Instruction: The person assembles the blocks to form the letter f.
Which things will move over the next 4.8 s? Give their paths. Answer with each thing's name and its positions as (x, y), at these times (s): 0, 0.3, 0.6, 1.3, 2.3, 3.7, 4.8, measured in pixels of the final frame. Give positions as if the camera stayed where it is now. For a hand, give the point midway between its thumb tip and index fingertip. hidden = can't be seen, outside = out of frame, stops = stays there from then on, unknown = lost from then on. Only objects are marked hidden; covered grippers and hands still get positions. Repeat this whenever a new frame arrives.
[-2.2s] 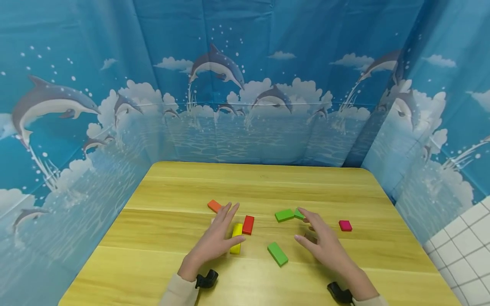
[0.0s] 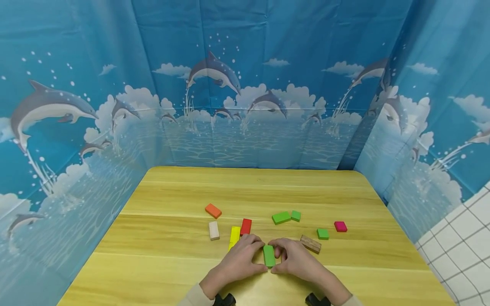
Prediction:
long yellow block: (234, 236) (234, 236) (234, 236) (234, 236) (234, 241) (259, 231) (268, 228)
left hand: (274, 257) (271, 250) (263, 240) (245, 240) (244, 240) (267, 232) (276, 227)

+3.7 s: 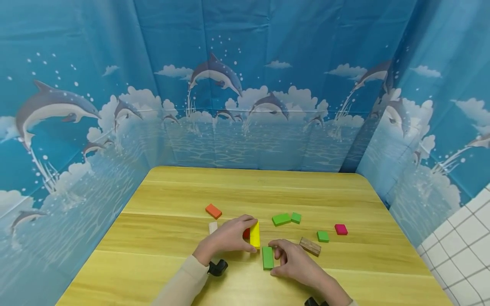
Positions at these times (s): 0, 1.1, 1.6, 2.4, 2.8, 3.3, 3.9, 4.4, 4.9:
long yellow block: (255, 235) (266, 232) stops
left hand: (265, 235) (275, 230) (275, 230) (276, 229) (265, 220) (258, 225) stops
right hand: (277, 259) (278, 256) (278, 256) (277, 249) stops

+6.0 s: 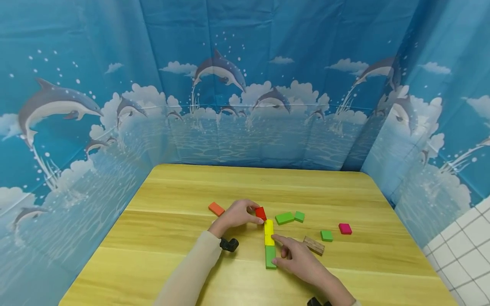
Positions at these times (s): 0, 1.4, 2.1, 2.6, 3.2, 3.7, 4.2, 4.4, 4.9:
left hand: (270, 214) (276, 211) (278, 211) (277, 211) (273, 207) (265, 205) (251, 210) (243, 214) (229, 226)

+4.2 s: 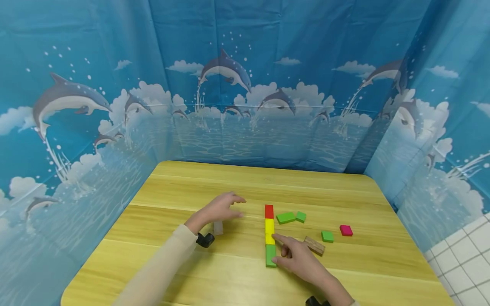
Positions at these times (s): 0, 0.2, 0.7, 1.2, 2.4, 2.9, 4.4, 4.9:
pale wooden block: (218, 227) (218, 227) (218, 227) (217, 227) (229, 226) (234, 222) (254, 211) (256, 211)
left hand: (252, 209) (245, 212) (231, 223) (228, 225) (236, 223) (240, 220) (260, 210) (263, 209)

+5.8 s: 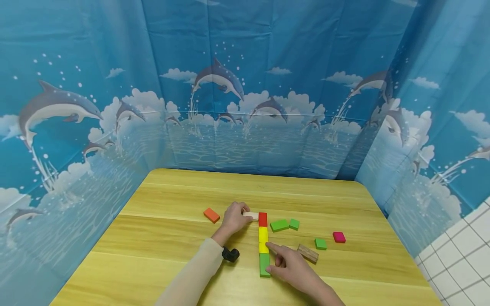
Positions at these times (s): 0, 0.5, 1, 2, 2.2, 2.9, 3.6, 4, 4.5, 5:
orange rectangular block: (211, 215) (211, 215) (211, 215) (211, 215) (211, 215) (211, 214) (217, 214) (224, 211) (235, 208) (245, 203)
left hand: (258, 215) (258, 213) (252, 210) (230, 213) (226, 211) (223, 211) (226, 208) (232, 207) (242, 205) (251, 200)

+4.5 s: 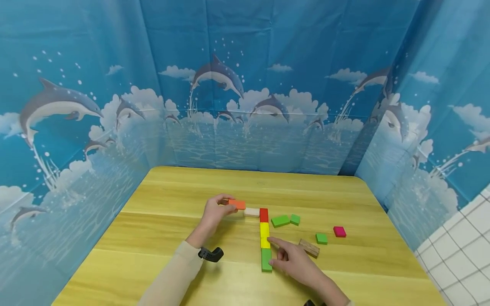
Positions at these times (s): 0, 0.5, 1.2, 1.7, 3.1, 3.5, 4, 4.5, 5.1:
orange rectangular block: (237, 205) (246, 199) (263, 203) (273, 206) (276, 212) stops
left hand: (243, 202) (252, 197) (270, 202) (279, 203) (282, 210) (279, 208) (265, 209) stops
right hand: (274, 250) (274, 250) (275, 251) (274, 251) (276, 252) (277, 252) (283, 248) (305, 248) (309, 246)

